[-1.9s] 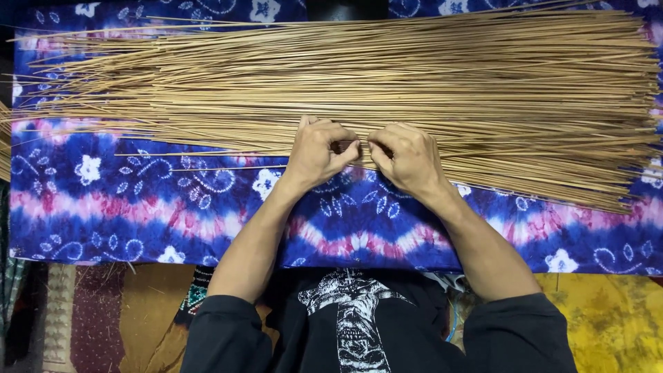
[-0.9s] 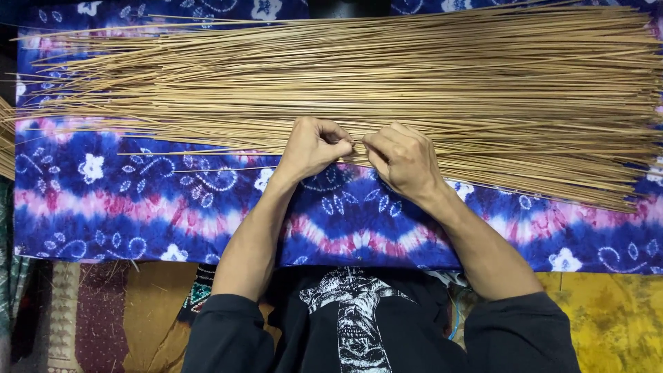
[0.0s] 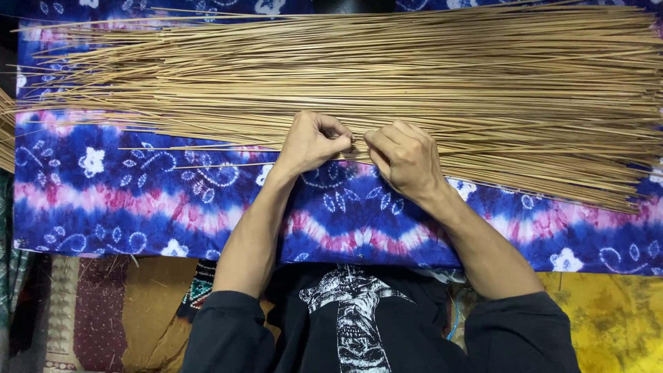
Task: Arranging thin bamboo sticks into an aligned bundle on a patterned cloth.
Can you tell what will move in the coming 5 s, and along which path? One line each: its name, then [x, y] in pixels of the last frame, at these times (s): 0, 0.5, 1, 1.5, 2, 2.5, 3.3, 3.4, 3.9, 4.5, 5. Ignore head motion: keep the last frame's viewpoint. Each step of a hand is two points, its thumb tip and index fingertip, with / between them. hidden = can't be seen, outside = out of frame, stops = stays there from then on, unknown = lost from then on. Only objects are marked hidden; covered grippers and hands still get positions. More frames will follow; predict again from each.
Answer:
left hand: [352, 142]/[350, 142] [353, 143]/[351, 133] [353, 140]/[352, 134] [348, 132]/[352, 138] [346, 146]/[347, 133] [345, 147]/[346, 133] [344, 127]/[344, 126] [342, 126]/[342, 126] [343, 125]/[343, 125] [341, 126]/[340, 125] [354, 131]/[352, 128]
right hand: [369, 142]/[371, 142] [371, 138]/[372, 138] [370, 139]/[370, 139] [370, 138]/[368, 136] [371, 137]/[367, 136] [371, 137]/[369, 135] [386, 128]/[387, 126] [391, 127]/[390, 126] [396, 132]/[393, 127] [390, 133]/[386, 131] [387, 133]/[388, 134]

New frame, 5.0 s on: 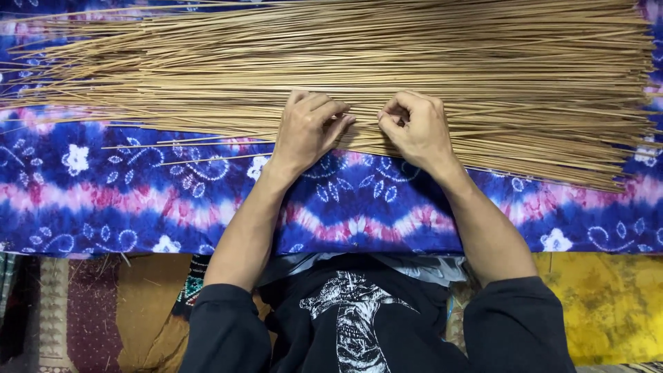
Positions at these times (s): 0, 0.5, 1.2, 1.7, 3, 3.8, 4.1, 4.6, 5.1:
left hand: [350, 115]/[349, 112] [330, 113]/[330, 111] [340, 126]/[334, 103] [343, 122]/[334, 105] [345, 121]/[338, 119] [337, 125]/[336, 122] stops

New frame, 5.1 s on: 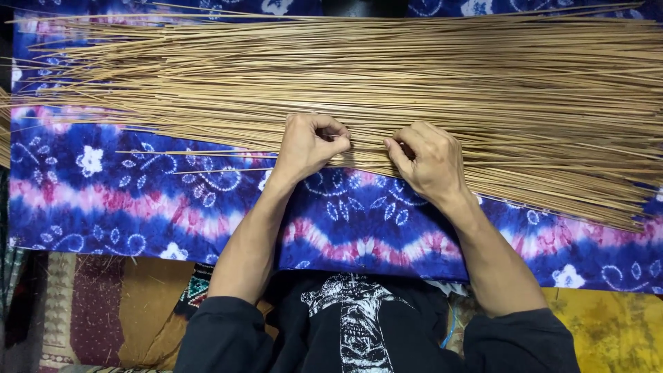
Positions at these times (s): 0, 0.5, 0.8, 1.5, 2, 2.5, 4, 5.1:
left hand: [349, 143]/[347, 140] [347, 142]/[347, 139] [348, 145]/[347, 139] [346, 142]/[346, 138] [348, 142]/[347, 137] [345, 144]/[346, 141] [360, 154]/[363, 144] [354, 131]/[353, 130]
right hand: [389, 140]/[397, 144] [388, 139]/[396, 143] [389, 140]/[396, 142] [388, 140]/[395, 143] [389, 138]/[396, 142] [388, 139]/[394, 140] [381, 150]/[381, 146] [380, 148]/[378, 146]

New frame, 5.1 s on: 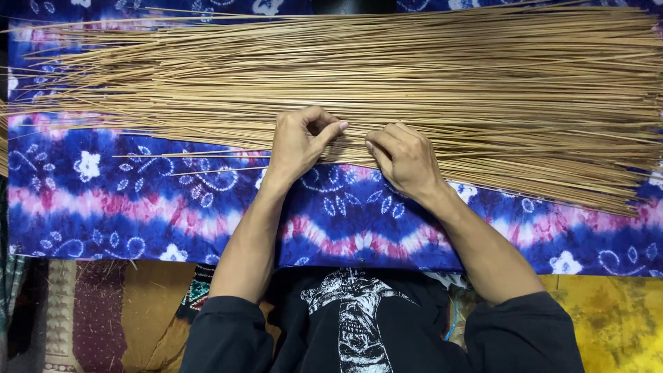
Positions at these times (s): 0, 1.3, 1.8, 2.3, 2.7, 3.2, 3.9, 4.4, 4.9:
left hand: [343, 126]/[342, 125] [343, 121]/[342, 129] [346, 151]/[346, 136] [354, 151]/[352, 143] [352, 143]/[350, 143] [319, 135]/[327, 137] [334, 131]/[335, 125] [350, 133]/[354, 130] [359, 136]/[360, 133]
right hand: [370, 143]/[368, 141] [375, 143]/[370, 143] [375, 143]/[372, 144] [372, 142]/[371, 141] [369, 143]/[369, 141] [390, 131]/[392, 130] [387, 129]/[388, 128] [380, 132]/[382, 130] [380, 134]/[382, 134]

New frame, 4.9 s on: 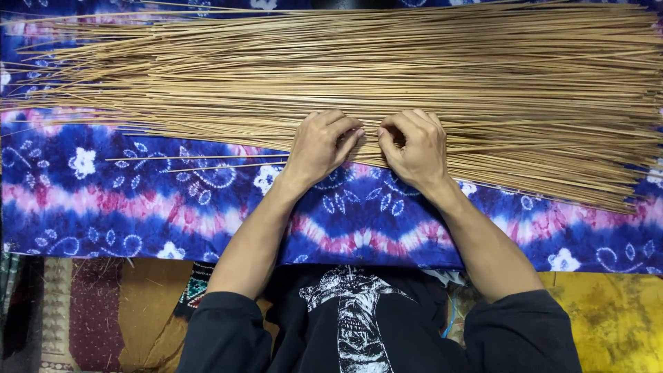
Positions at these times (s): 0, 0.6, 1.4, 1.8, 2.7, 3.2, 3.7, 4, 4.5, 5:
left hand: [360, 132]/[361, 128] [367, 136]/[366, 131] [359, 134]/[361, 134] [362, 135]/[360, 133] [359, 138]/[351, 142] [351, 127]/[357, 121] [360, 139]/[358, 135] [358, 139]/[356, 139] stops
right hand: [381, 129]/[383, 129] [375, 132]/[376, 132] [370, 132]/[371, 132] [370, 134]/[372, 134] [367, 137]/[369, 137] [369, 134]/[370, 134] [368, 135]/[369, 135] [365, 136]/[367, 137] stops

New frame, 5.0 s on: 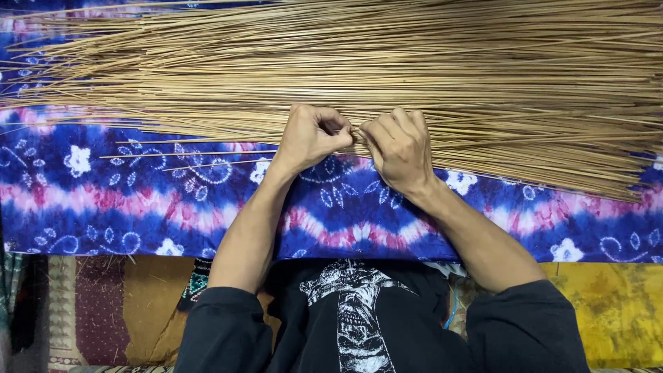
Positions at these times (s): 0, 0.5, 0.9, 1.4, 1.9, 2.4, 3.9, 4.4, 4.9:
left hand: [350, 133]/[350, 132] [348, 136]/[351, 127] [348, 134]/[352, 129] [355, 130]/[362, 130] [357, 131]/[358, 127] [344, 115]/[348, 116] [354, 129]/[361, 129] [355, 128]/[357, 126] [349, 120]/[352, 118]
right hand: [360, 129]/[366, 130] [362, 129]/[365, 130] [363, 132]/[364, 132] [374, 134]/[371, 134] [374, 128]/[371, 128] [372, 123]/[372, 121] [375, 131]/[372, 129] [374, 126]/[372, 124] [374, 125]/[375, 123]

